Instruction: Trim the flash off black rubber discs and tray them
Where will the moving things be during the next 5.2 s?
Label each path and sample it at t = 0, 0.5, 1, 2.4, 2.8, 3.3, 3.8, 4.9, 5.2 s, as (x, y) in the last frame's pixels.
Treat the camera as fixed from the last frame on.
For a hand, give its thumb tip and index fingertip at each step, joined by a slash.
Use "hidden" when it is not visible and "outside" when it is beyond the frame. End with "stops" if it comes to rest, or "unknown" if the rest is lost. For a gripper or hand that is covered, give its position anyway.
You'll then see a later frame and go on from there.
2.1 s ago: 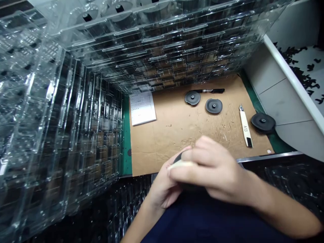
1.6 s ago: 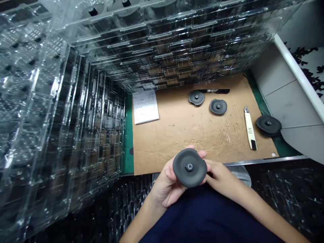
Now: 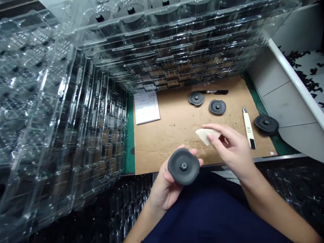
black rubber disc: (183, 167) (181, 160) (180, 153) (181, 160) (185, 162) (188, 157) (183, 155) (191, 166) (199, 176)
cream wedge-shaped sponge: (207, 136) (190, 148) (165, 167) (185, 150) (205, 153) (218, 141) (195, 161) (206, 178) (207, 166)
right hand: (207, 138)/(201, 129) (186, 163)/(171, 167) (178, 164)/(162, 164) (201, 155)/(186, 152) (204, 153)/(198, 149) (217, 145)/(210, 134) (205, 162)/(193, 161) (210, 179)/(196, 173) (203, 168)/(185, 168)

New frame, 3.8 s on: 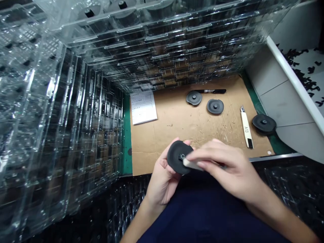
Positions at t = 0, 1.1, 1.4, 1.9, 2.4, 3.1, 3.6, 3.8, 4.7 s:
black rubber disc: (181, 157) (188, 169) (196, 179) (191, 177) (188, 178) (181, 174) (182, 168) (175, 163) (178, 162)
cream wedge-shaped sponge: (193, 164) (204, 182) (205, 169) (206, 155) (215, 149) (205, 149) (214, 148) (181, 185) (213, 167)
left hand: (178, 167)/(179, 142) (190, 184)/(187, 149) (199, 180)/(198, 159) (186, 182)/(193, 153) (172, 183)/(192, 155) (168, 184)/(184, 152) (172, 176)/(180, 148) (180, 175)/(175, 146) (177, 178)/(172, 143)
right hand: (203, 165)/(190, 164) (208, 183)/(194, 177) (200, 172)/(182, 172) (207, 154)/(198, 150) (217, 150)/(210, 140) (206, 149)/(197, 143) (216, 152)/(209, 138) (186, 183)/(171, 176) (213, 170)/(205, 159)

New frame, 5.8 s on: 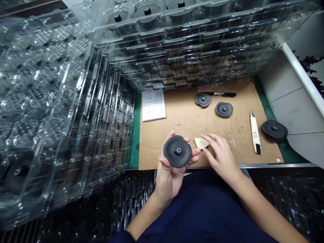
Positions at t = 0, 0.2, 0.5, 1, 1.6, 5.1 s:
black rubber disc: (177, 151) (193, 159) (197, 165) (201, 184) (204, 182) hidden
left hand: (159, 160)/(172, 137) (205, 179)/(169, 155) (209, 185)/(176, 147) (214, 213)/(193, 144) (215, 211)/(189, 140) (187, 159)/(198, 175)
right hand: (205, 149)/(201, 136) (212, 150)/(209, 137) (221, 160)/(219, 144) (214, 195)/(198, 169) (216, 193)/(214, 180) (236, 142)/(234, 122)

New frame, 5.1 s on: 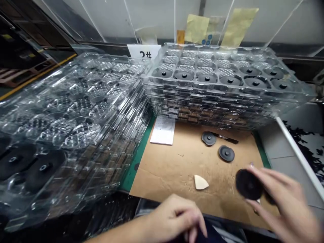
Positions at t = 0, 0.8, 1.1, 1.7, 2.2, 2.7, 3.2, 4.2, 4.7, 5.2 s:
cream wedge-shaped sponge: (200, 182) (200, 182) (194, 186) (181, 172) (185, 164) (188, 157) (179, 162) (200, 182) hidden hidden
black rubber disc: (249, 185) (183, 168) (176, 159) (176, 159) (176, 159) (176, 158) (176, 159) (204, 200) (204, 204) (204, 208)
left hand: (192, 198)/(200, 221) (180, 170)/(181, 159) (172, 160)/(171, 152) (176, 163)/(172, 154) (175, 162)/(172, 153) (176, 162)/(173, 152) (175, 161)/(173, 152) (210, 215)/(205, 179) unknown
right hand: (240, 193)/(240, 171) (193, 181)/(195, 161) (196, 187)/(193, 181) (184, 163)/(180, 161) (185, 165)/(182, 162) (186, 158)/(184, 155) (184, 162)/(178, 159) (214, 209)/(205, 194) (220, 220)/(203, 210) (212, 218)/(196, 207)

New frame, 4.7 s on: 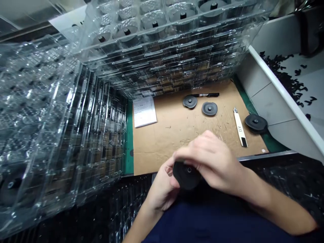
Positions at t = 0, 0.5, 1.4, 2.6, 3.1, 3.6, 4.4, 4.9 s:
cream wedge-shaped sponge: hidden hidden (197, 149) (172, 173) (173, 152) (172, 153) (171, 154) (180, 150)
black rubber disc: (178, 158) (179, 160) (171, 153) (175, 162) (182, 170) (181, 172) hidden hidden
right hand: (188, 163)/(171, 162) (180, 165)/(165, 162) (196, 152)/(193, 148) (184, 174)/(172, 170) (184, 159)/(170, 160) (179, 158)/(167, 161) (181, 156)/(166, 159) (175, 169)/(159, 176)

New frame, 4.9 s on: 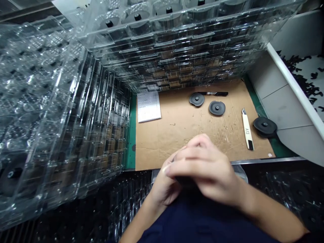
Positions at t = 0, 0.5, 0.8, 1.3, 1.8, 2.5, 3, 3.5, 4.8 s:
cream wedge-shaped sponge: (191, 149) (198, 146) (204, 150) (167, 163) (200, 165) (201, 162) (177, 144) (211, 162) (204, 166)
black rubber disc: hidden (182, 166) (182, 165) (178, 174) (174, 163) (175, 165) (179, 161) (178, 160) (179, 162)
right hand: (188, 170)/(170, 176) (201, 147)/(195, 142) (206, 151)/(201, 145) (187, 162)/(172, 158) (200, 161)/(194, 157) (202, 159)/(197, 153) (189, 155)/(178, 148) (211, 158)/(205, 154) (204, 164)/(198, 159)

